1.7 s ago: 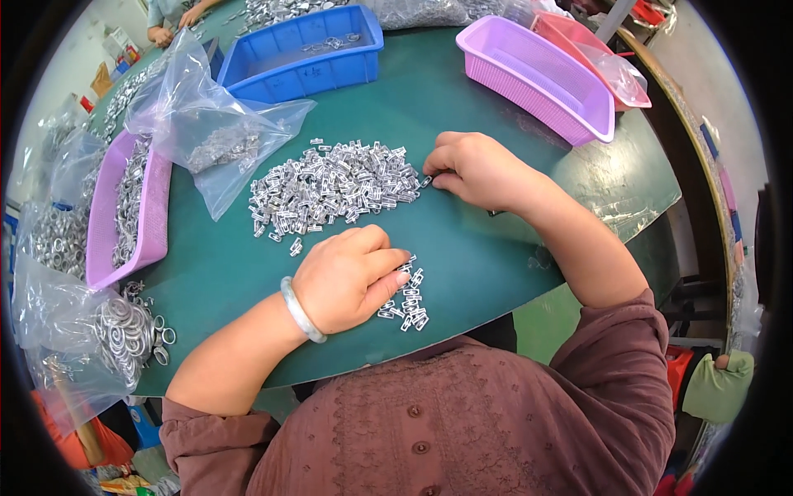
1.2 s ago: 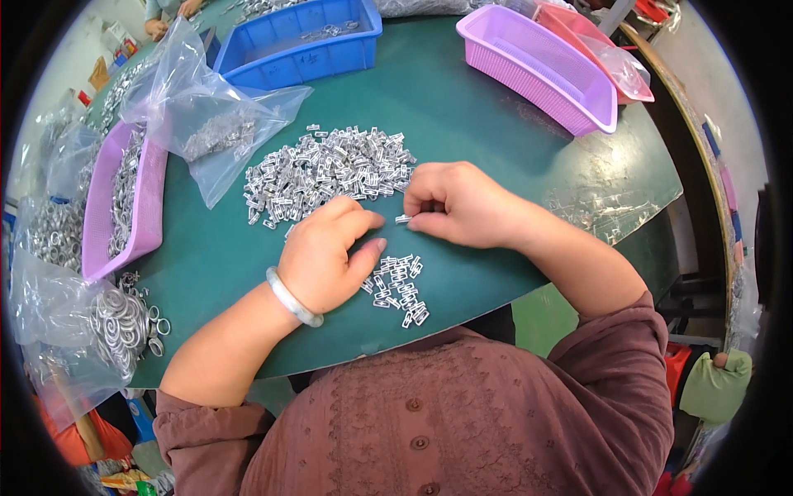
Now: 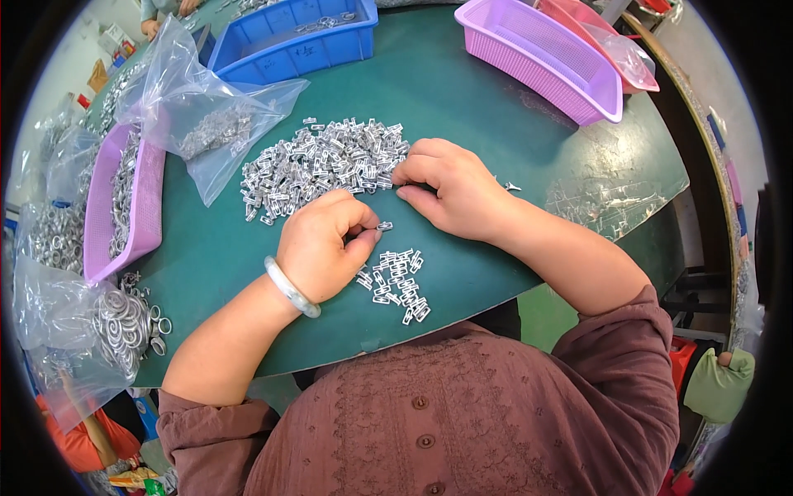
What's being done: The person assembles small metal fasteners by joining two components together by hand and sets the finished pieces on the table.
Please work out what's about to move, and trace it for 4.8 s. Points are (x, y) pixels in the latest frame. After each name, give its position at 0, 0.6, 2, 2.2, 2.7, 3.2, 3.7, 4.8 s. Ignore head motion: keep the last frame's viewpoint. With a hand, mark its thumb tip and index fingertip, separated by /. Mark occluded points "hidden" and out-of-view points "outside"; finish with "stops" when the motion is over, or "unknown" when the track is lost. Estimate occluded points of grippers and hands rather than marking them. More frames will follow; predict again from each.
small silver metal fastener: hidden (385, 196) (384, 218) (387, 226) (393, 237) (393, 237) (393, 237) hidden
small silver metal fastener: hidden hidden hidden hidden (391, 206) (392, 207) (389, 211) (393, 231)
left hand: (371, 236)/(369, 231) (360, 220)/(368, 198) (372, 227)/(369, 224) (374, 232)/(370, 229) (374, 224)/(375, 208) (380, 212)/(380, 204) (380, 219)/(378, 212) (372, 221)/(372, 212)
right hand: (404, 195)/(400, 184) (405, 198)/(399, 192) (406, 196)/(409, 182) (405, 191)/(411, 181) (409, 207)/(410, 202) (412, 203)/(408, 198) (406, 214)/(400, 208) (397, 209)/(398, 206)

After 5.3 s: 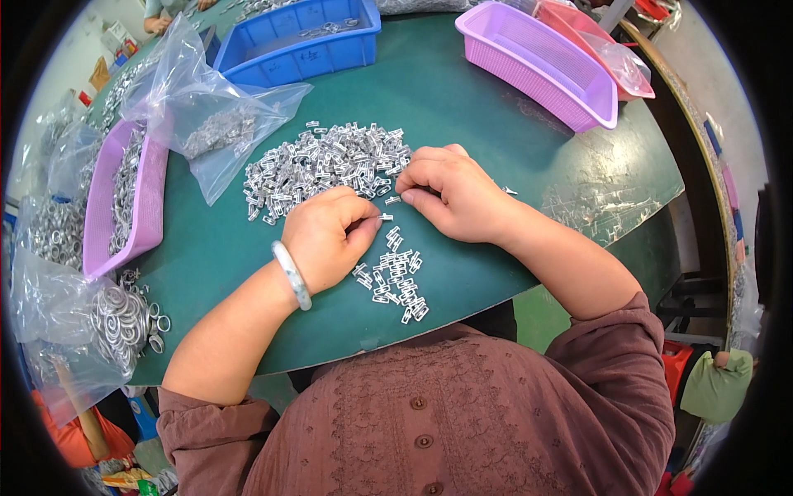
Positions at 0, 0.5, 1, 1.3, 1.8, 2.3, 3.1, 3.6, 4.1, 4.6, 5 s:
small silver metal fastener: hidden hidden hidden hidden (382, 192) (393, 205) (384, 212) (388, 215) (397, 233) stops
left hand: (373, 222)/(372, 218) (376, 234)/(375, 228) (378, 223)/(372, 218) (376, 224)/(371, 218) (391, 247)/(390, 238) (372, 223)/(369, 220) (374, 222)/(370, 217) (373, 225)/(370, 221) (375, 234)/(380, 224) (363, 215)/(371, 199) (375, 221)/(374, 206)
right hand: (408, 196)/(406, 193) (408, 202)/(403, 197) (400, 213)/(398, 210) (403, 205)/(400, 199) (398, 197)/(396, 196) (406, 198)/(403, 196) (398, 213)/(395, 207) (401, 218)/(397, 209) (405, 194)/(396, 186) (402, 201)/(401, 199) (398, 205)/(397, 205)

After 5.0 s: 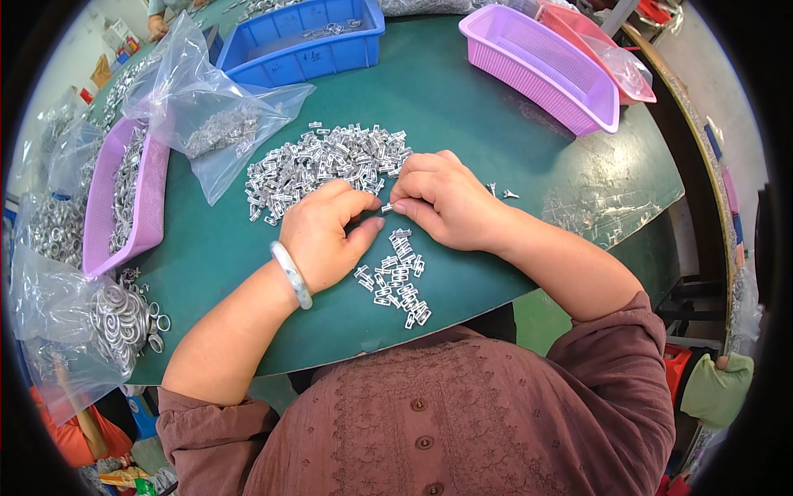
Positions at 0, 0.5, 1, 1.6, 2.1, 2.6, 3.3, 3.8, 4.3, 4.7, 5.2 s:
small silver metal fastener: (387, 207) (387, 220) (398, 238) hidden hidden hidden hidden hidden hidden hidden hidden
small silver metal fastener: hidden (402, 179) (400, 180) (391, 211) (390, 203) (388, 195) (385, 212) (387, 218) (393, 228) stops
small silver metal fastener: hidden hidden hidden hidden hidden hidden hidden hidden hidden (388, 191) (387, 213)
left hand: (376, 222)/(375, 208) (375, 227)/(373, 220) (382, 240)/(386, 233) (366, 217)/(368, 203) (367, 218)/(371, 203) (368, 216)/(372, 202) (377, 224)/(374, 212) (375, 228)/(371, 221) (384, 234)/(380, 228) (373, 223)/(371, 217) (374, 223)/(372, 219)
right hand: (399, 207)/(399, 207) (411, 185)/(408, 178) (409, 185)/(404, 174) (409, 210)/(405, 207) (397, 216)/(404, 207) (394, 211)/(402, 202) (398, 214)/(398, 208) (414, 188)/(411, 179) (400, 192)/(405, 188) (399, 196)/(401, 193) (399, 215)/(399, 208)

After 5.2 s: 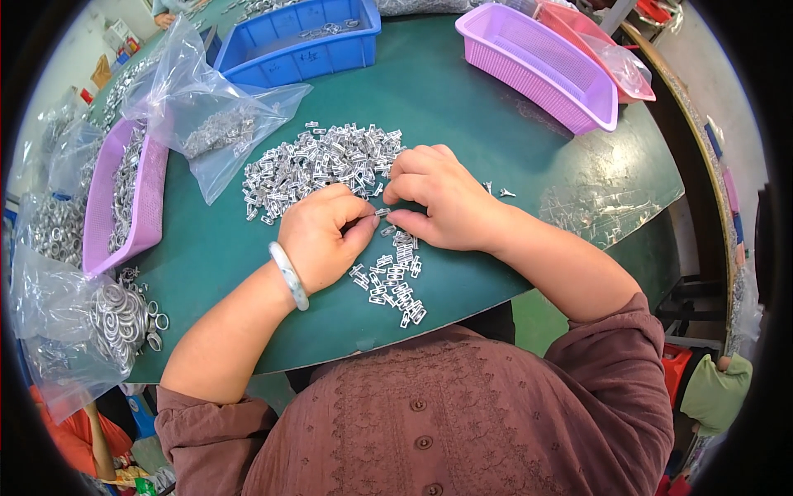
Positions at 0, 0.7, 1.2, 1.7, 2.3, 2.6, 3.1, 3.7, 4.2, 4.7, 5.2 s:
small silver metal fastener: (383, 212) (384, 215) (390, 228) (390, 228) hidden hidden hidden hidden hidden hidden hidden
small silver metal fastener: hidden hidden (400, 197) (397, 205) (348, 28) hidden hidden hidden hidden hidden hidden
small silver metal fastener: hidden hidden hidden hidden hidden hidden (412, 181) (407, 196) (383, 212) (387, 218) (390, 222)
left hand: (370, 222)/(368, 218) (374, 228)/(372, 220) (371, 233)/(376, 222) (367, 225)/(373, 215) (364, 227)/(369, 215) (364, 226)/(371, 210) (365, 222)/(372, 201) (370, 224)/(372, 208) (376, 226)/(374, 211) (374, 226)/(374, 219) (368, 224)/(371, 219)
right hand: (394, 215)/(395, 207) (396, 219)/(393, 212) (416, 191)/(404, 187) (408, 200)/(403, 198) (355, 37)/(351, 36) (370, 46)/(355, 41) (410, 194)/(422, 178) (424, 198)/(416, 190) (398, 211)/(392, 207) (405, 190)/(392, 180) (401, 188)/(392, 182)

